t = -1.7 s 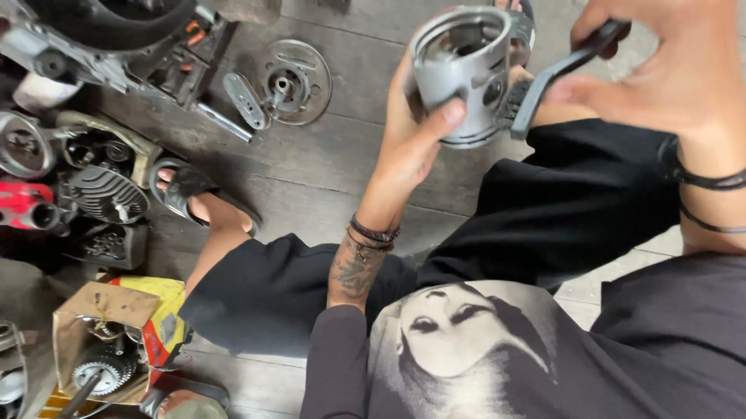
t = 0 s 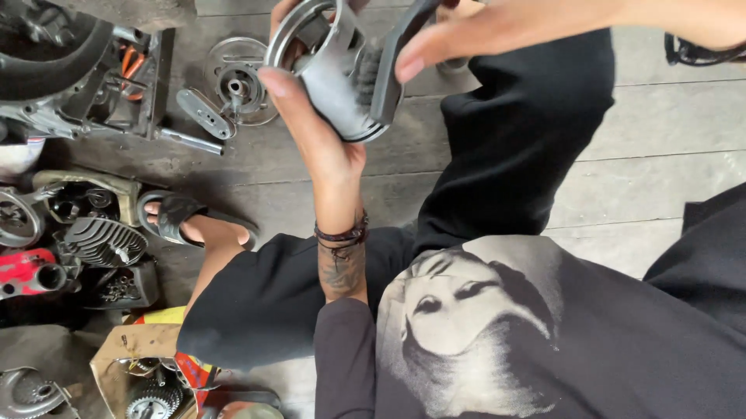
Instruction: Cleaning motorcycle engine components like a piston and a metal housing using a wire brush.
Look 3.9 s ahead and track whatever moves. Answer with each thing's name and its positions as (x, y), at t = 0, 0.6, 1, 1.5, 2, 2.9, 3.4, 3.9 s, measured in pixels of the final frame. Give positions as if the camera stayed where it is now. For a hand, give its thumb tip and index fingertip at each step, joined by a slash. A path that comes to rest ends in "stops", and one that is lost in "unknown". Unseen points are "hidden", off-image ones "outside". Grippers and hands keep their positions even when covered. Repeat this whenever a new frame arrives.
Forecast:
silver metal piston: (335, 72) (339, 74) (369, 85) (368, 81) (411, 114) (416, 121) (408, 122) (426, 117)
black-handled wire brush: hidden hidden outside (474, 29) outside (517, 80) (543, 77) (551, 47)
left hand: (268, 81)/(294, 10) (265, 54)/outside (324, 65)/outside (355, 94)/outside (460, 99)/(399, 46) (459, 129)/(410, 60) (479, 105)/(430, 36) (494, 112)/(437, 33)

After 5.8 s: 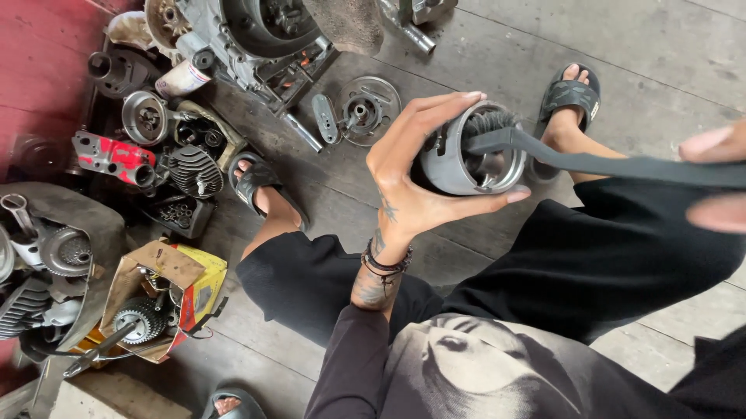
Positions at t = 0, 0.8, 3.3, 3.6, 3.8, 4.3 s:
silver metal piston: (470, 148) (470, 151) (490, 159) (490, 163) (487, 161) (478, 147)
black-handled wire brush: (594, 164) (593, 168) (608, 226) (600, 236) (605, 241) (595, 224)
left hand: (520, 183)/(476, 101) (521, 190)/(471, 99) (507, 187)/(489, 157) (512, 179)/(505, 171) (508, 176)/(499, 171) (511, 148)/(497, 154)
right hand: (705, 187)/(684, 168) (603, 177)/(637, 155) (687, 244)/(653, 254) (682, 269)/(609, 230) (673, 269)/(628, 253) (680, 236)/(617, 234)

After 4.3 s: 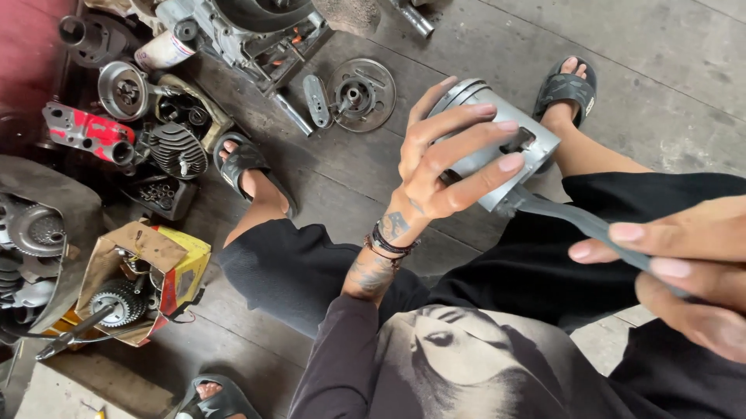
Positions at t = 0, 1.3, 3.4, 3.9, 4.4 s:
silver metal piston: (492, 144) (522, 161) (488, 184) (550, 209) (607, 126)
black-handled wire brush: (597, 228) (621, 236) hidden (698, 168) hidden
left hand: (522, 147)/(514, 152) (546, 178)/(562, 156) (515, 198)/(467, 201) (573, 275)/(523, 197) (618, 207)/(580, 137)
right hand: (680, 242)/(620, 239) (665, 270)/(649, 266) unknown

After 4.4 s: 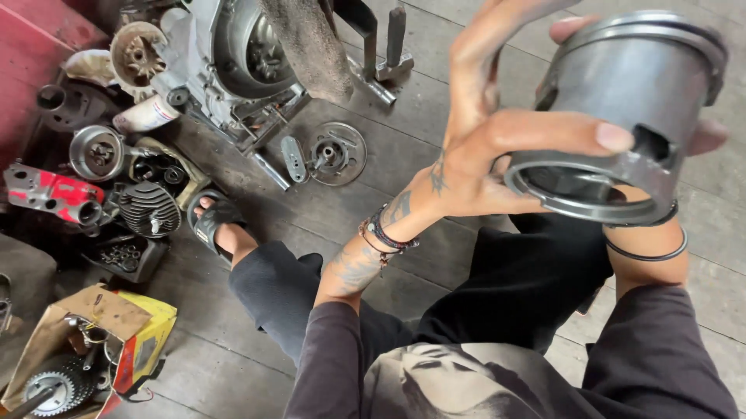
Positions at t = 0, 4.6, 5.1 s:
silver metal piston: (624, 116) (412, 131) (404, 136)
left hand: (633, 189)/(611, 122) (394, 147)/(397, 126) unknown

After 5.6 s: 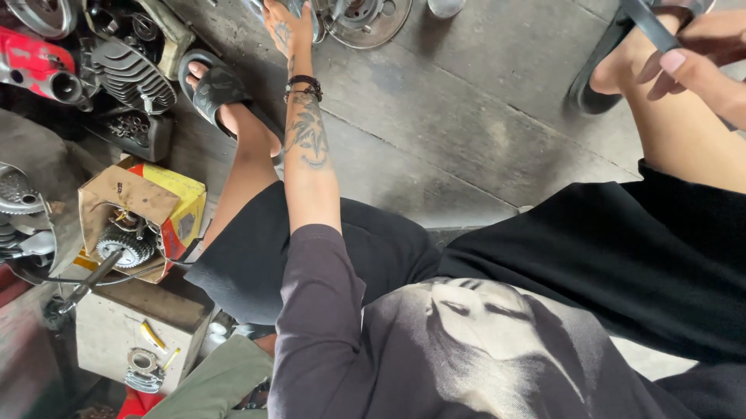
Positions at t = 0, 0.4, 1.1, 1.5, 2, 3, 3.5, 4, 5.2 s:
black-handled wire brush: (664, 41) (624, 51) (539, 6) (588, 18) (572, 98) outside outside outside outside
oval metal air filter housing: (291, 7) (286, 10) (370, 34) (446, 134) (455, 141) (441, 94) (469, 83) (456, 89) (473, 113)
left hand: (305, 3)/outside outside (346, 14)/(386, 18) (416, 104)/(433, 57) (430, 109)/(464, 51) (408, 50)/outside (461, 93)/outside (408, 159)/(365, 67) (328, 142)/(461, 13)
right hand: (671, 66)/(651, 82) (647, 69)/(642, 8) outside (566, 36)/(636, 7) (517, 94)/(608, 72) outside (517, 40)/outside (508, 75)/(484, 16) (552, 93)/(517, 1)

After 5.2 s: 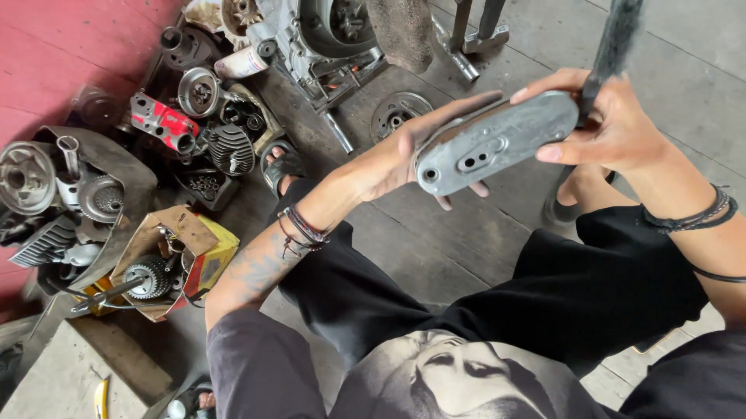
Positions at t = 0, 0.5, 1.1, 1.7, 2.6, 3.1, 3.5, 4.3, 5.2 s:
black-handled wire brush: (604, 64) (561, 116) (555, 112) (557, 136) (521, 170) (537, 159) (550, 148) (533, 164) (546, 150)
oval metal air filter housing: (497, 140) (467, 129) (471, 134) (463, 127) (480, 115) (473, 108) (471, 95) (459, 99) (449, 93)
left hand: (412, 140)/(489, 100) (442, 130)/(469, 81) (449, 126)/(469, 77) (440, 121)/(458, 71) (451, 113)/(468, 56) (440, 105)/(453, 50) (436, 96)/(443, 44) (430, 104)/(432, 57) (420, 93)/(422, 48)
right hand: (540, 160)/(520, 103) (551, 114)/(570, 103) (527, 108)/(574, 113) (503, 130)/(548, 136) (484, 168)/(526, 161) (497, 155)/(540, 155) (495, 151)/(542, 148) (513, 149)/(569, 165) (532, 142)/(582, 170)

